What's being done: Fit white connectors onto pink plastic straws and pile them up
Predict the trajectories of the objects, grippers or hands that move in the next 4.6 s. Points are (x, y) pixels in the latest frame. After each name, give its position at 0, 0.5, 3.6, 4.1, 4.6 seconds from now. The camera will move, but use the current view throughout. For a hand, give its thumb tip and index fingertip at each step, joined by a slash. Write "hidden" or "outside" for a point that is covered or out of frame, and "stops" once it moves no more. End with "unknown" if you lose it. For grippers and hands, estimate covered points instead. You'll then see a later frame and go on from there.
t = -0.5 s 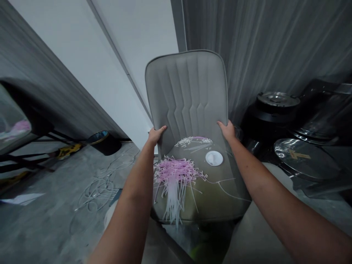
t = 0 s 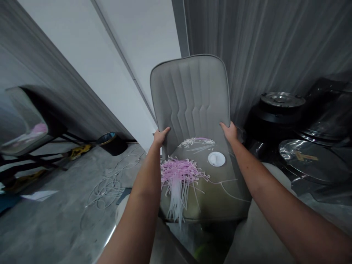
left hand: (169, 128)/(166, 127) (169, 128)/(166, 127) (270, 148)/(265, 151) (249, 142)/(245, 140) unknown

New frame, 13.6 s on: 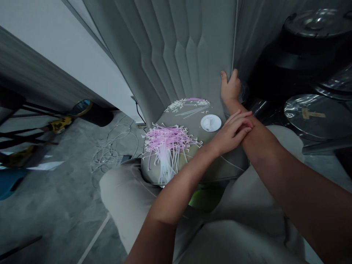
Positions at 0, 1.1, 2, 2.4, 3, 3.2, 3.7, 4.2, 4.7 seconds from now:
left hand: (251, 128)/(252, 129) (251, 129)/(253, 128) (249, 129)/(251, 130) (250, 131)/(246, 124) (239, 124)/(243, 125) (250, 125)/(252, 123) (254, 116)/(253, 120) (246, 128)/(248, 129) (225, 209)/(225, 209)

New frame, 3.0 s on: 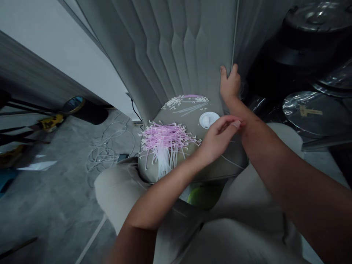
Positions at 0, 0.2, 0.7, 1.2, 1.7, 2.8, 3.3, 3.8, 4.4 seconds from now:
left hand: (241, 121)/(244, 122) (252, 122)/(254, 120) (256, 113)/(254, 117) (248, 125)/(250, 126) (224, 207)/(225, 207) (187, 145)/(210, 150) (194, 174)/(206, 177) (216, 181)/(222, 181) (239, 192)/(235, 181)
right hand: (223, 67)/(230, 68) (223, 67)/(230, 69) (223, 67)/(230, 68) (222, 67)/(232, 68) (224, 66)/(232, 65) (212, 101)/(208, 91) (188, 200)/(179, 187) (194, 190)/(185, 182) (198, 231)/(171, 188)

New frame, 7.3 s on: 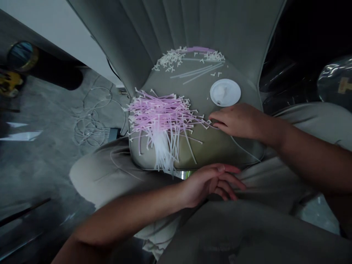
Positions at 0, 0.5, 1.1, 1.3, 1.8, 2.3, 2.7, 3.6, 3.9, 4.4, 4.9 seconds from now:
pale pink straw with white connector: hidden hidden hidden hidden (213, 127) (216, 133) (224, 149) (222, 144) stops
left hand: (225, 167)/(240, 173) (224, 166)/(237, 171) (224, 162)/(234, 166) (224, 160)/(233, 163) (228, 164)/(234, 165) (228, 163)/(234, 165) (231, 166)/(235, 168) (255, 195)/(255, 190) (245, 177)/(240, 165) (224, 156)/(219, 149) (219, 175)/(212, 166)
right hand: (215, 125)/(214, 122) (212, 120)/(212, 121) (211, 121)/(210, 122) (216, 119)/(215, 121) (223, 133)/(221, 135) (227, 137)/(226, 138) (228, 139)/(226, 141) (226, 121)/(231, 124) (226, 128)/(228, 131) (220, 154)/(222, 154) (280, 96)/(274, 111)

